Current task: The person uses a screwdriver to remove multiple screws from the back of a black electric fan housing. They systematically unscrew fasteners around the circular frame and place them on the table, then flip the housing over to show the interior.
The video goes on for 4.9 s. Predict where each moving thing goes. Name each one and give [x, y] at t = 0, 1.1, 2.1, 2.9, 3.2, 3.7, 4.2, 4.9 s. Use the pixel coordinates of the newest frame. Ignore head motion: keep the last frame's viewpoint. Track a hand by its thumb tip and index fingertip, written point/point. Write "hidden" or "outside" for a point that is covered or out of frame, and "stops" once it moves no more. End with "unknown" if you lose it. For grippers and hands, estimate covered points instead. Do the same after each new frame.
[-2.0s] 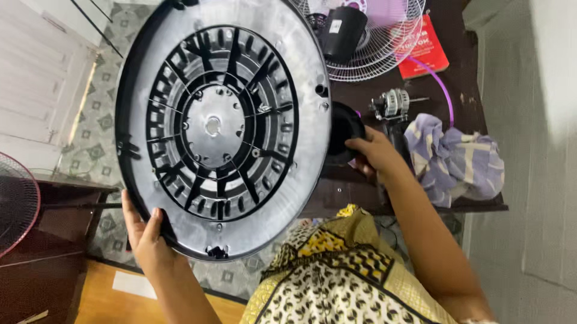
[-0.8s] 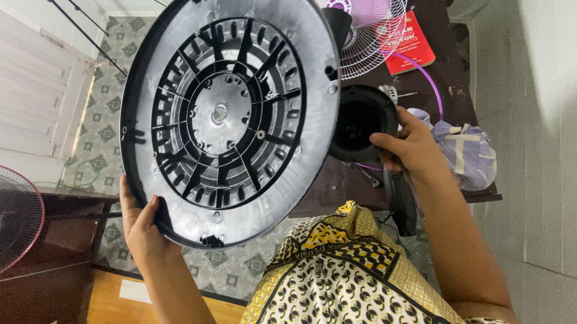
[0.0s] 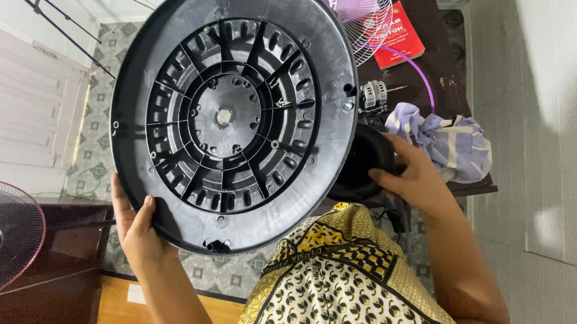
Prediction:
round black fan base: [227, 117] [235, 126] [216, 130] [219, 138] [230, 142] [241, 150] [239, 152] [192, 169]
black plastic cone: [362, 164] [382, 156] [416, 104] [420, 109] [399, 113] [384, 109] [349, 100] [349, 100]
screwdriver: [408, 212] [438, 223] [501, 183] [451, 147] [435, 150] [424, 149] [403, 156] [339, 166]
left hand: [154, 201]/[117, 168] [162, 206]/[121, 178] [144, 215]/[106, 184] [153, 219]/[115, 194] [166, 223]/[125, 199] [185, 220]/[147, 204] [180, 221]/[149, 206] [157, 241]/[124, 237]
right hand: [372, 177]/[373, 140] [403, 171]/[407, 136] [449, 117]/[446, 96] [442, 114]/[444, 91] [420, 129]/[419, 108] [412, 133]/[406, 104] [369, 116]/[357, 121] [336, 155]/[332, 154]

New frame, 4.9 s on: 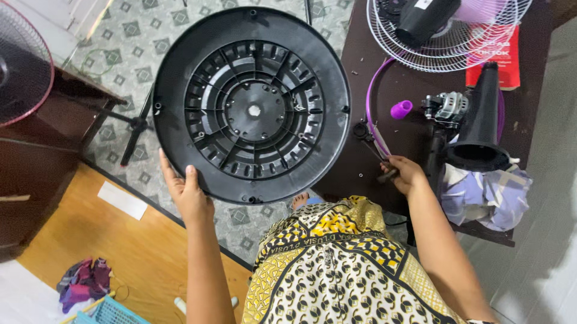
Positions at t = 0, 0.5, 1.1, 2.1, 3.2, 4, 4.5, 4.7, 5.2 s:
round black fan base: [253, 108] [261, 114] [266, 118] [253, 119] [251, 123] stops
left hand: [193, 167]/[161, 149] [203, 168]/[174, 150] [206, 170]/[177, 151] [200, 175]/[171, 159] [204, 178]/[174, 164] [204, 185]/[173, 174] [206, 181]/[175, 168] stops
right hand: [385, 153]/[381, 151] [388, 179]/[388, 167] [392, 153]/[391, 149] [363, 172]/[364, 170] [403, 145]/[402, 144] [347, 135]/[351, 112] [360, 135]/[363, 114] [357, 134]/[359, 114] [350, 128]/[355, 109]

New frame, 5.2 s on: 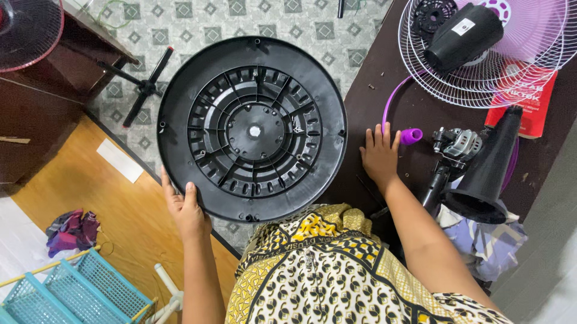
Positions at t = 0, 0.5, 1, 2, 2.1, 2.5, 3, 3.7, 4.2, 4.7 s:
round black fan base: [253, 131] [259, 132] [266, 138] [278, 146] [279, 146] [279, 144] [280, 142] [282, 144] [284, 144] [288, 144]
left hand: [194, 183]/[164, 164] [193, 181]/[162, 161] [190, 174]/[163, 143] [198, 170]/[176, 134] [199, 170]/[175, 135] [199, 170]/[175, 134] [200, 170]/[174, 135] [204, 169]/[178, 135] [206, 168]/[183, 131] [209, 168]/[187, 130]
right hand: [359, 147]/[369, 128] [372, 128]/[359, 126] [359, 143]/[346, 143] [345, 167]/[338, 155] [339, 166]/[332, 153] [343, 166]/[336, 158] [347, 163]/[341, 152] [346, 159]/[342, 156] [346, 176]/[337, 160] [347, 178]/[340, 158]

